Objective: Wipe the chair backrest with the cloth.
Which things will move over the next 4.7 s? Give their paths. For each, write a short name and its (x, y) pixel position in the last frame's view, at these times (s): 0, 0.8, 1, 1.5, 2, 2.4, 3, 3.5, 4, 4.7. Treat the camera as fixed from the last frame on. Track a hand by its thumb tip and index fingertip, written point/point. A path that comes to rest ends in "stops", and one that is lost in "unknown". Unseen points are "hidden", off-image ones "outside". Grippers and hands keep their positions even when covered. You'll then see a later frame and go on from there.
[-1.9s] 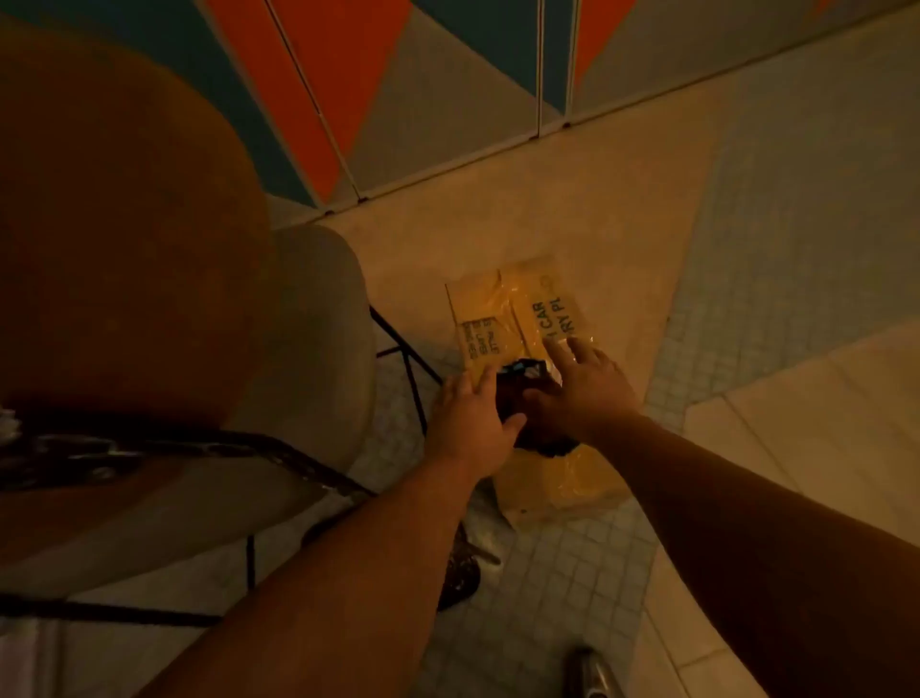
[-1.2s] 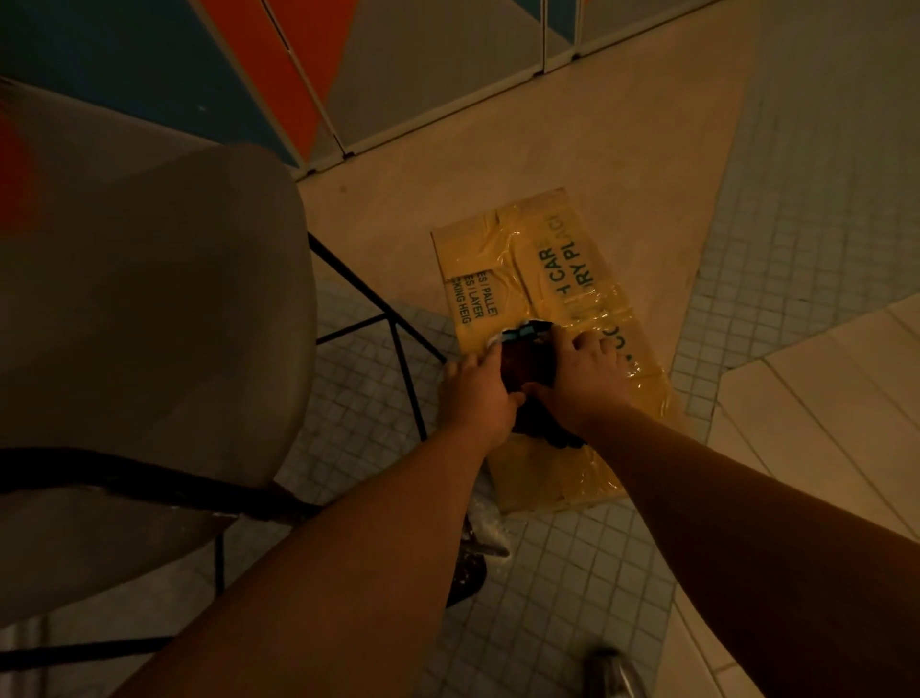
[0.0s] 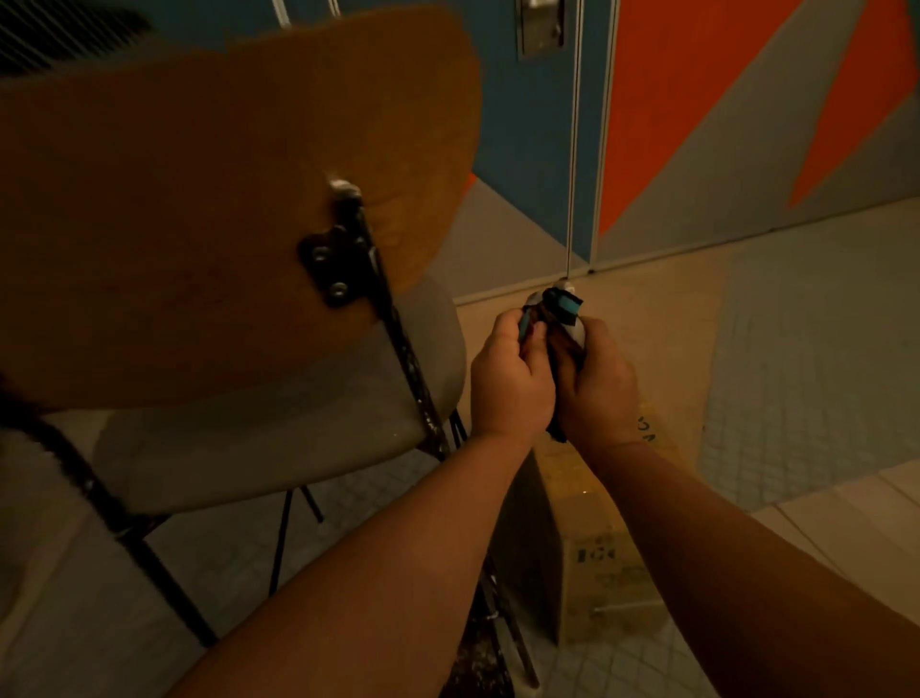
dark red patterned cloth: (553, 338) outside outside outside outside outside outside outside outside outside
left hand: (537, 322)/(530, 312) outside outside outside outside outside outside outside outside outside
right hand: (553, 334)/(559, 321) outside outside outside outside outside outside outside outside outside

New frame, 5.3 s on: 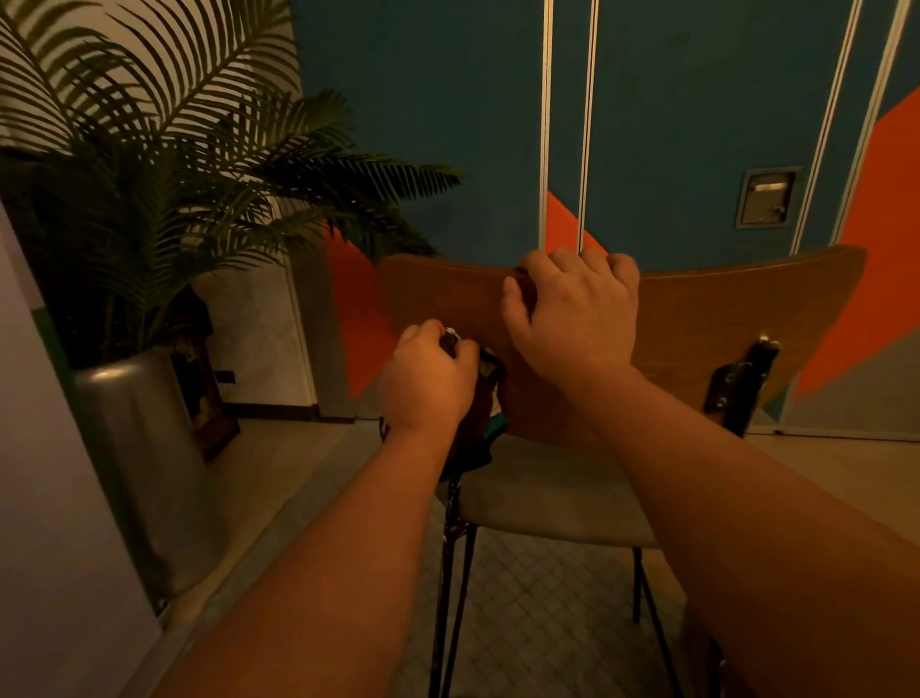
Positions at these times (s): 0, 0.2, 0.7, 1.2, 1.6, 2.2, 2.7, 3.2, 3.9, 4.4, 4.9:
dark red patterned cloth: (474, 403) (475, 394) (469, 424) (482, 410) (471, 428) (480, 413) (474, 411) (472, 413) (491, 419) (478, 441) (495, 420)
left hand: (459, 333)/(448, 347) (445, 326)/(446, 346) (418, 364)/(432, 376) (444, 352)/(445, 360) (435, 372)/(434, 372) (455, 356)/(446, 351) (453, 349)/(443, 355) (447, 360)/(428, 350) (455, 376)/(443, 361) (445, 399)/(443, 401) (460, 375)/(437, 362)

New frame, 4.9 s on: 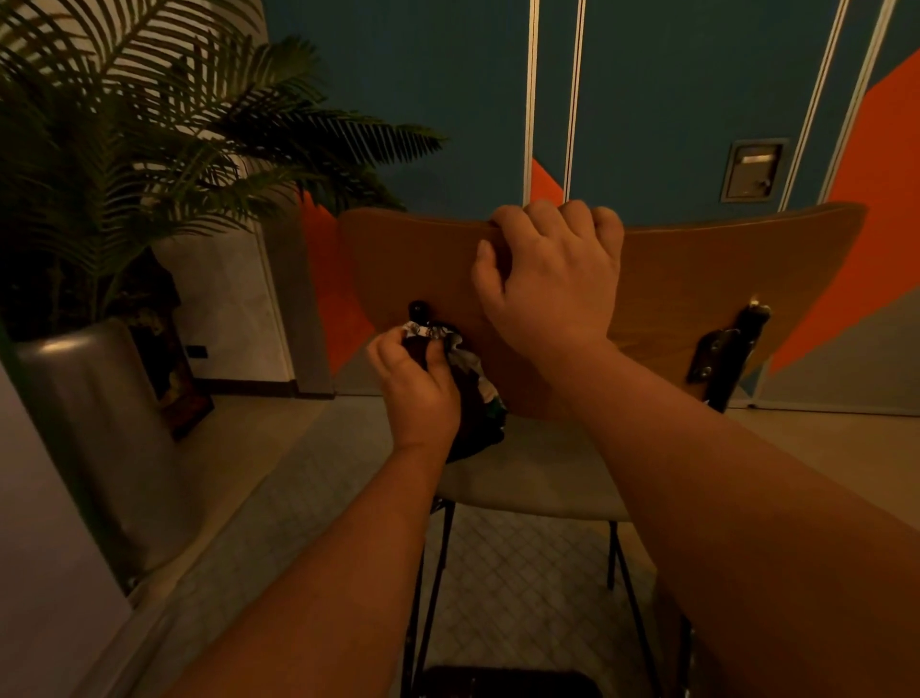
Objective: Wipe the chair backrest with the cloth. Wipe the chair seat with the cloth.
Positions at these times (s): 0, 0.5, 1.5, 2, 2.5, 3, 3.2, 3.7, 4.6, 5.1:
dark red patterned cloth: (467, 391) (469, 391) (465, 389) (435, 431) (379, 490) (366, 523) (363, 505) (423, 437) (419, 432) (443, 416)
left hand: (430, 343)/(405, 329) (426, 332)/(407, 324) (443, 334)/(410, 326) (390, 369)/(377, 359) (310, 442)/(322, 433) (295, 502)/(357, 474) (311, 467)/(350, 462) (397, 407)/(385, 388) (385, 405)/(389, 385) (411, 392)/(407, 374)
right hand: (489, 234)/(507, 220) (488, 234)/(506, 223) (490, 236)/(504, 222) (491, 301)/(498, 228) (484, 453)/(480, 411) (489, 490)/(487, 457) (494, 490)/(494, 458) (495, 464)/(499, 431) (473, 454)/(484, 425) (475, 454)/(486, 426)

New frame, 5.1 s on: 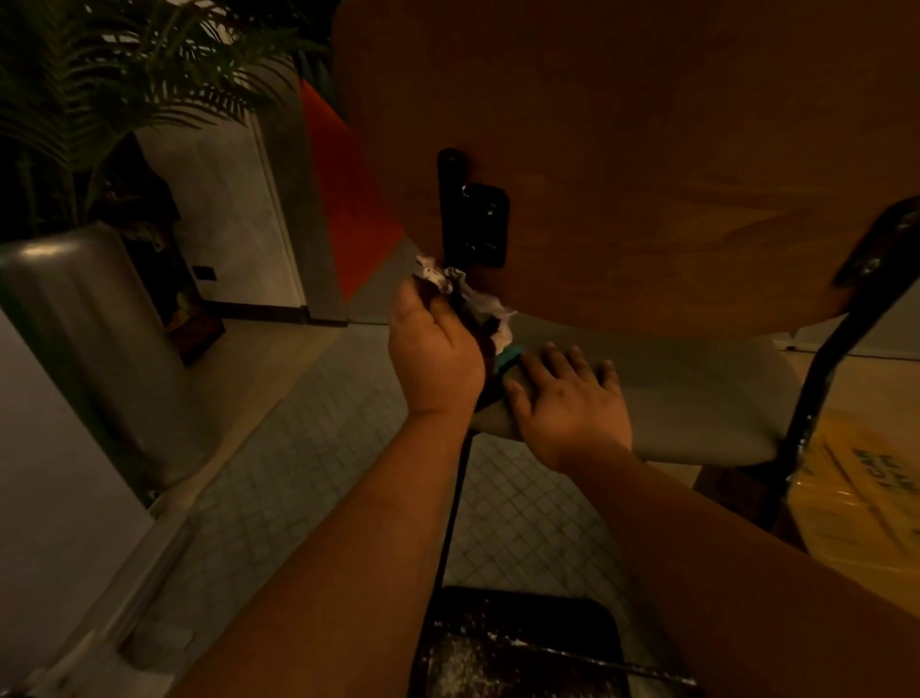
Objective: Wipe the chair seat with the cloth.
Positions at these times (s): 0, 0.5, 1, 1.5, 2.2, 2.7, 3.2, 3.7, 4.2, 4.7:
dark red patterned cloth: (477, 328) (478, 361) (458, 372) (478, 372) (479, 373) (471, 377) (478, 368) (477, 381) (485, 371) (487, 372)
left hand: (436, 294)/(432, 274) (461, 326)/(445, 312) (414, 331)/(417, 311) (445, 328)/(452, 318) (462, 333)/(458, 332) (458, 351)/(455, 356) (468, 336)/(447, 337) (438, 335)/(448, 343) (465, 329)/(453, 332) (468, 334)/(449, 340)

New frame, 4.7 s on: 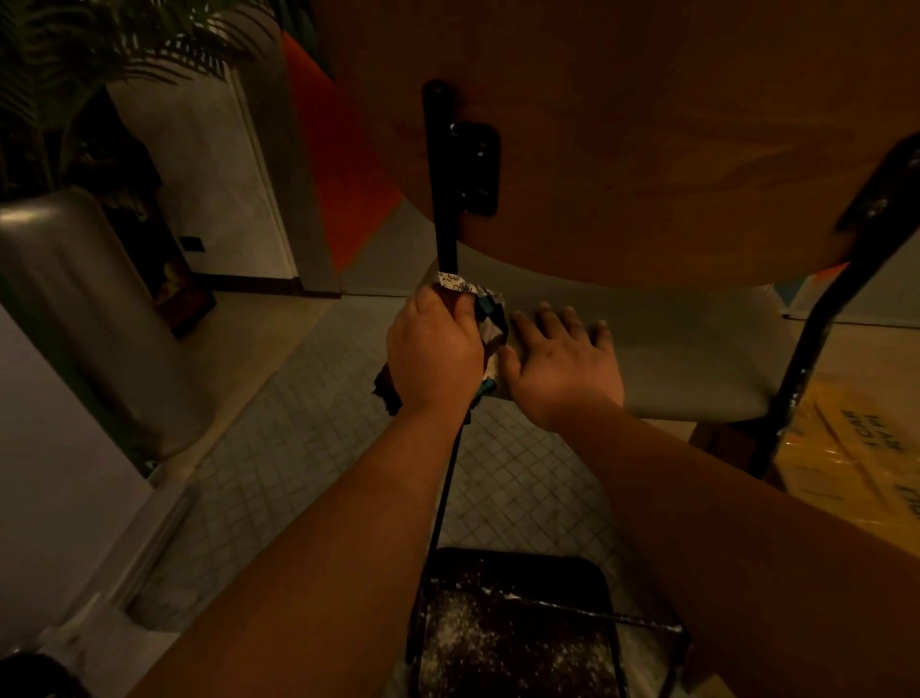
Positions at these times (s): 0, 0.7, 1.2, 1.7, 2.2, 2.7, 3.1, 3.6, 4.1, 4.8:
dark red patterned cloth: (480, 331) (459, 329) (481, 300) (477, 323) (477, 333) (474, 349) (463, 346) (449, 382) (438, 442) (467, 395)
left hand: (461, 291)/(441, 298) (438, 285)/(433, 302) (463, 256)/(440, 248) (458, 290)/(434, 285) (458, 299)/(437, 293) (457, 319)/(440, 312) (431, 305)/(423, 299) (416, 349)/(417, 348) (404, 415)/(399, 403) (458, 351)/(434, 343)
right hand: (503, 341)/(517, 307) (501, 339)/(516, 307) (505, 343)/(516, 307) (501, 339)/(516, 307) (503, 339)/(516, 307) (502, 339)/(517, 305) (502, 339)/(516, 307) (498, 341)/(516, 307) (480, 373)/(519, 323) (495, 380)/(529, 333)

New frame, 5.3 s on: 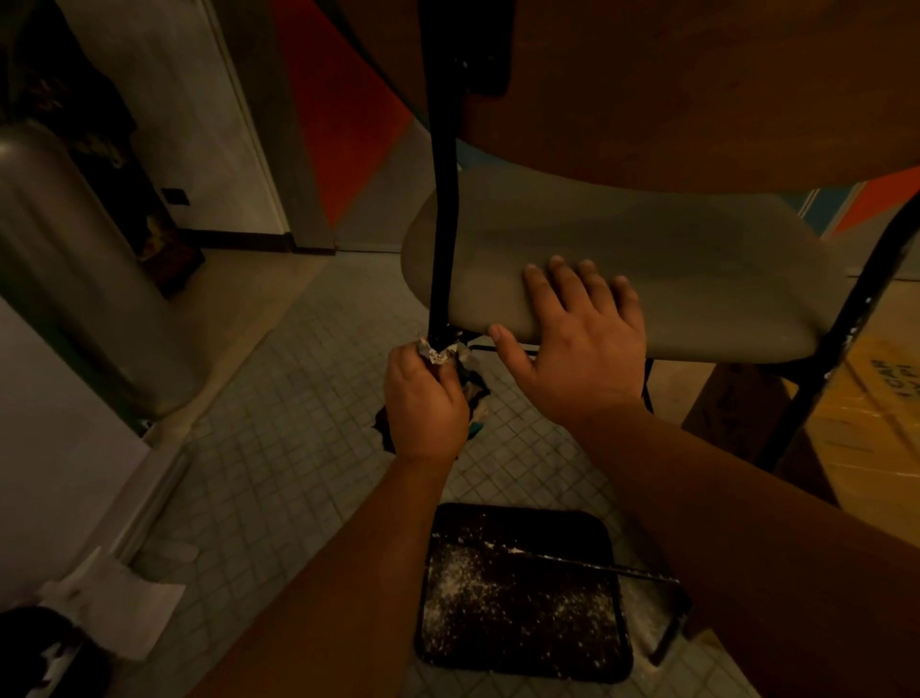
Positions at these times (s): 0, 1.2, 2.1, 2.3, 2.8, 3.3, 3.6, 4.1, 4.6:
dark red patterned cloth: (457, 386) (463, 375) (434, 391) (440, 414) (459, 362) (462, 377) (456, 374) (459, 384) (433, 397)
left hand: (443, 354)/(428, 348) (466, 336)/(434, 336) (389, 354)/(393, 348) (409, 375)/(404, 367) (436, 322)/(427, 313) (438, 341)/(430, 330) (407, 344)/(424, 329) (433, 346)/(442, 338) (383, 362)/(407, 353)

